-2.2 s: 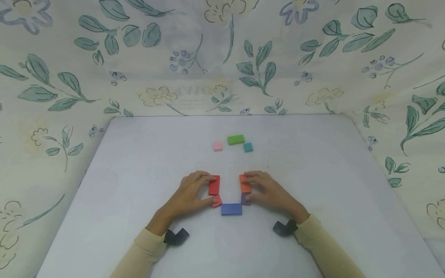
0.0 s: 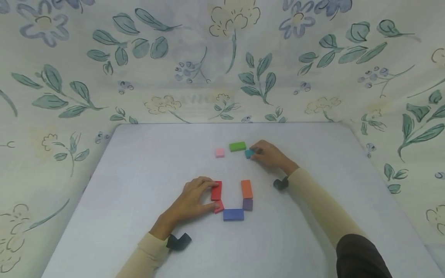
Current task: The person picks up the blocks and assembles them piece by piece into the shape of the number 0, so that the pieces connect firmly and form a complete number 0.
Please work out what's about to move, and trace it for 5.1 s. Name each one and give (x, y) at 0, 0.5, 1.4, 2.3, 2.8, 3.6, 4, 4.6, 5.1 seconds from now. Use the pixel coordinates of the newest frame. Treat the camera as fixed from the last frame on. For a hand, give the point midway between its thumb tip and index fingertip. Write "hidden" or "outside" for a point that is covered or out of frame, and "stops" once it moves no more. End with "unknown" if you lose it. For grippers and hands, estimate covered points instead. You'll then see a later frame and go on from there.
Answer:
teal square block: (250, 154) (250, 154) (245, 166) (242, 173) stops
right hand: (239, 153) (240, 152) (235, 165) (232, 173) stops

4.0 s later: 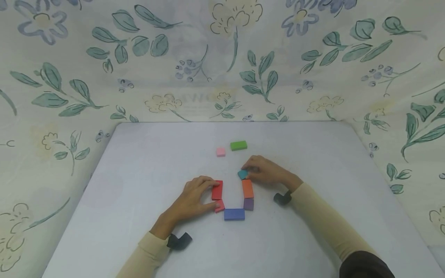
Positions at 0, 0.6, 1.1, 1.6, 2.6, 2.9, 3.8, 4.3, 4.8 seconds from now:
right hand: (233, 173) (233, 172) (233, 172) (233, 173) (235, 170) (238, 174) (239, 190) stops

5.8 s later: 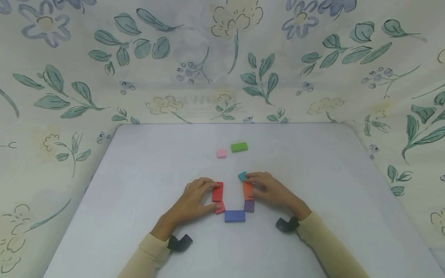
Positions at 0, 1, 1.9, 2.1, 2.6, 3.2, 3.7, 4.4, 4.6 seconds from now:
light pink square block: (222, 154) (222, 154) (222, 154) (222, 154) (222, 154) (222, 154) (221, 153) (217, 164) (218, 171)
left hand: (209, 195) (206, 192) (197, 157) (201, 153) (207, 153) (207, 153) (207, 153) (202, 163) (202, 169)

